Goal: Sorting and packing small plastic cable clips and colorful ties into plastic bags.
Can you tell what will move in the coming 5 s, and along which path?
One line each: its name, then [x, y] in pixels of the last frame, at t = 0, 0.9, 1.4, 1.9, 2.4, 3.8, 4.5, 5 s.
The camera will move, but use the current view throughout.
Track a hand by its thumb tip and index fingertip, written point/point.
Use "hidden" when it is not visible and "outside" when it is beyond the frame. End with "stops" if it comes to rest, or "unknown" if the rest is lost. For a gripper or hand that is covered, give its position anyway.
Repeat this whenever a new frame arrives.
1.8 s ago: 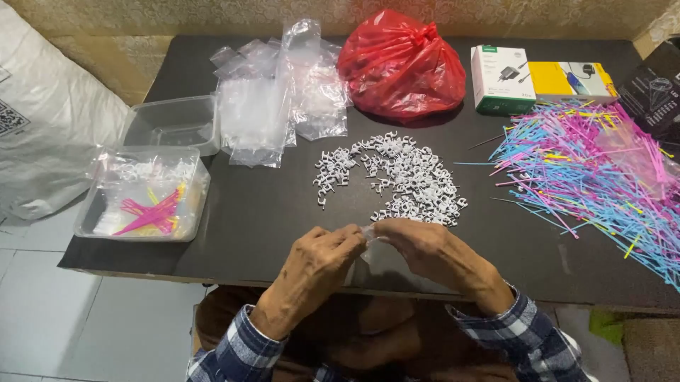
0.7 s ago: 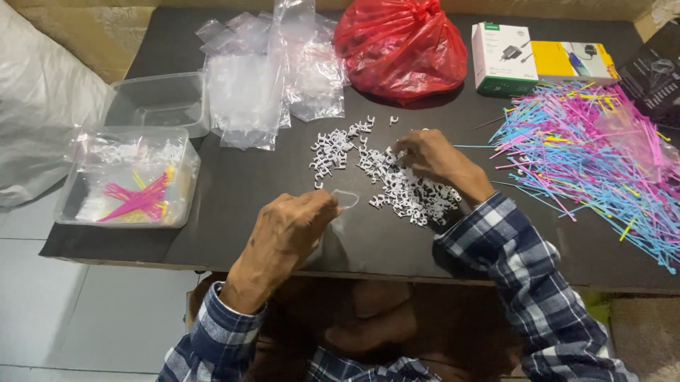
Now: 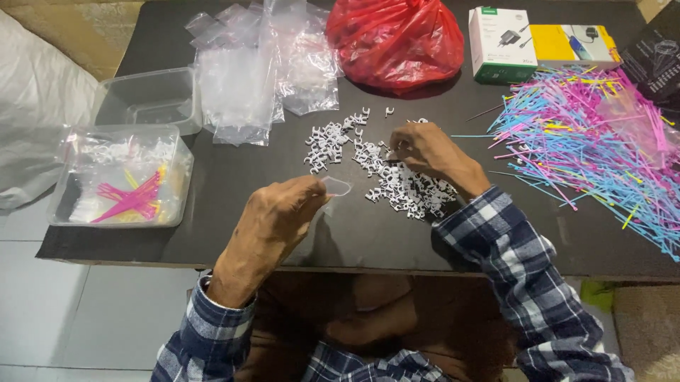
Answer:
small clear zip bag: [330, 207] [330, 196] [334, 193] [342, 188] [337, 188] [325, 180] [330, 175] [337, 175]
pinch of white cable clips: hidden [395, 149] [391, 140] [346, 164] hidden hidden hidden hidden
pinch of white cable clips: hidden hidden hidden hidden hidden [392, 134] [378, 126] [341, 152]
left hand: [328, 190]/[332, 198] [326, 186]/[326, 187] [328, 183]/[325, 185] [338, 179]/[341, 173] [341, 177]/[339, 171] [315, 177]/[318, 173] [326, 172]/[325, 169] [338, 168]/[338, 164]
right hand: [393, 154]/[389, 152] [397, 158]/[390, 152] [393, 142]/[390, 137] [348, 167]/[338, 162] [348, 173]/[342, 171] [392, 136]/[386, 132] [376, 134]/[370, 125] [345, 158]/[338, 149]

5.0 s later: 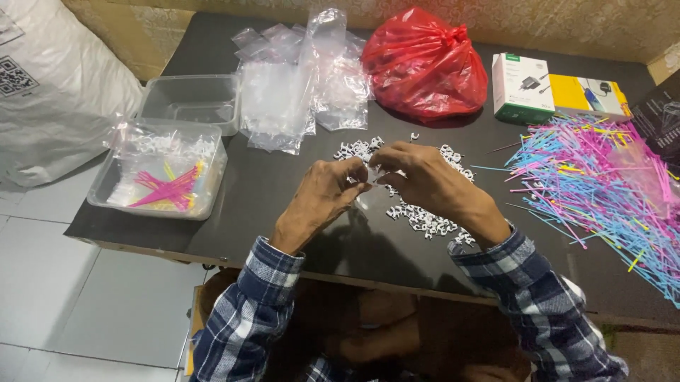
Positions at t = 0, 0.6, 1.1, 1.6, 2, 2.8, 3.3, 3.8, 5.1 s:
small clear zip bag: [367, 192] [367, 193] [352, 188] [346, 188] [351, 187] [358, 187] [364, 183] [348, 181] [351, 180]
left hand: [368, 186]/[369, 182] [369, 189]/[366, 183] [352, 188]/[343, 185] [344, 187]/[341, 183] [344, 187]/[342, 182] [354, 182]/[352, 178] [364, 177]/[364, 172] [345, 181]/[342, 177] [351, 178]/[345, 173]
right hand: [377, 177]/[372, 168] [378, 175]/[375, 175] [400, 150]/[394, 146] [414, 147]/[412, 140] [411, 146]/[406, 140] [404, 162]/[402, 157] [376, 167]/[364, 159] [378, 147]/[370, 137] [387, 183]/[377, 171]

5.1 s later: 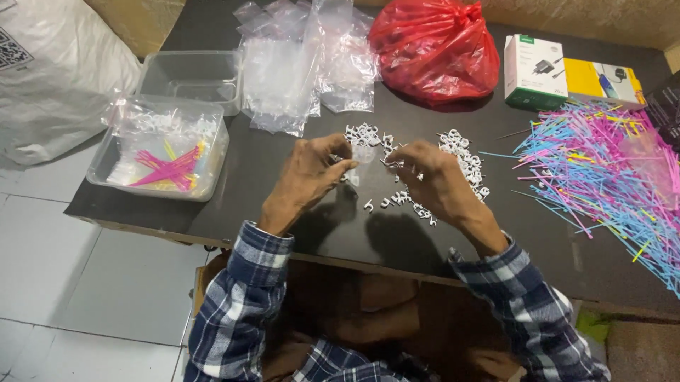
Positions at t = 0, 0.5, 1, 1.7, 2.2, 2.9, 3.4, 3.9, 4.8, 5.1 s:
left hand: [357, 165]/[351, 160] [346, 165]/[342, 159] [342, 166]/[337, 162] [366, 170]/[365, 164] [364, 170]/[363, 165] [344, 167]/[341, 163] [350, 171]/[346, 166] [343, 172]/[338, 167] [360, 160]/[359, 157] [355, 159]/[358, 156]
right hand: [395, 171]/[384, 158] [381, 203]/[375, 202] [376, 207]/[369, 203] [377, 161]/[368, 162] [378, 168]/[370, 164] [404, 205]/[390, 189] [388, 166]/[383, 158] [390, 145]/[385, 138] [373, 150]/[364, 143] [367, 142]/[362, 134]

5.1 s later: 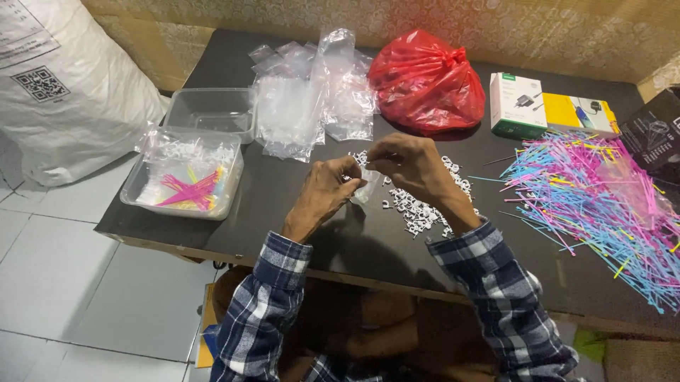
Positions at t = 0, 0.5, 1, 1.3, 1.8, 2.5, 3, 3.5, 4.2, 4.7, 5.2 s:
small clear zip bag: [364, 187] [367, 181] [370, 173] [368, 172] [361, 168] [356, 166] [357, 164] [345, 166] [351, 165] [356, 166] [357, 167]
left hand: [359, 182]/[361, 179] [362, 178]/[360, 174] [365, 174]/[347, 143] [365, 191]/[360, 178] [359, 187]/[353, 179] [353, 175]/[353, 176] [358, 187]/[353, 173] [360, 189]/[352, 177] [358, 187]/[355, 178] stops
right hand: [369, 167]/[365, 160] [372, 180]/[387, 153] [373, 179]/[372, 164] [372, 175]/[369, 164] [366, 181]/[369, 170] [366, 175]/[367, 168] [362, 179]/[364, 167] [359, 184]/[360, 168] [362, 178]/[366, 168] [368, 172]/[370, 171] [370, 173]/[371, 172]

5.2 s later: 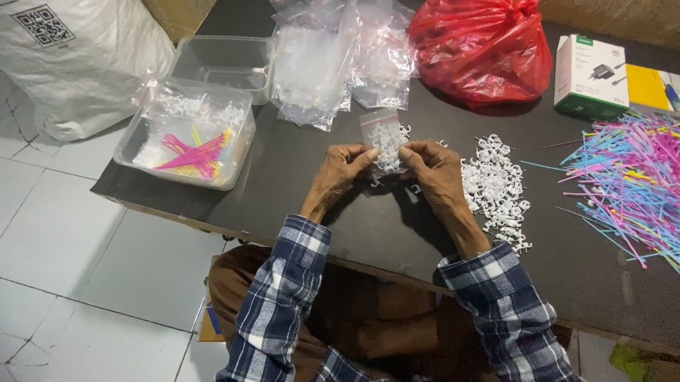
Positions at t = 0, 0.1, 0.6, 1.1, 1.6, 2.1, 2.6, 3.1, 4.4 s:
small clear zip bag: [384, 141] [385, 142] [383, 146] [380, 148] [333, 144] [229, 120] [223, 124] [229, 119] [236, 115]
left hand: [381, 152]/[383, 155] [381, 152]/[385, 156] [385, 156]/[388, 161] [376, 162]/[378, 172] [326, 158]/[321, 158] [227, 128]/[228, 136] [223, 130]/[216, 130] [222, 130]/[223, 120] [236, 135]/[240, 127]
right hand: [399, 150]/[400, 148] [401, 149]/[402, 146] [397, 157]/[400, 152] [389, 171]/[397, 143] [353, 165]/[366, 141] [244, 113]/[244, 103] [233, 132]/[236, 119] [235, 136]/[236, 123] [236, 131]/[242, 115]

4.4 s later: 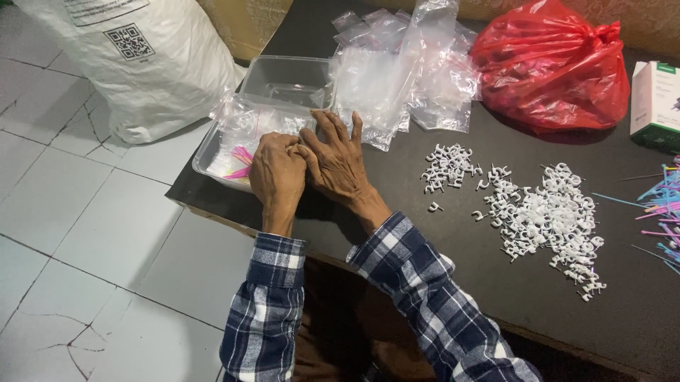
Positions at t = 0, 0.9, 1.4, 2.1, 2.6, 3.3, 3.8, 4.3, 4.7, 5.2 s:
small clear zip bag: hidden hidden hidden [370, 114] [394, 124] [433, 157] [532, 209] [598, 243] [639, 251] [643, 284]
left hand: [295, 151]/[298, 143] [361, 133]/[364, 117] [353, 145]/[361, 118] [356, 137]/[358, 116] [370, 134]/[355, 122] [432, 177]/[422, 182] [539, 239]/[537, 240] [589, 241]/[590, 245] [599, 293]/[642, 265] [588, 274]/[614, 288]
right hand: [298, 148]/[303, 133] [366, 122]/[369, 94] [366, 125]/[368, 119] [385, 102]/[384, 92] [437, 101]/[425, 109] [479, 169]/[509, 154] [568, 229]/[556, 208] [603, 280]/[597, 256] [650, 282]/[661, 286] [654, 302]/[663, 296]

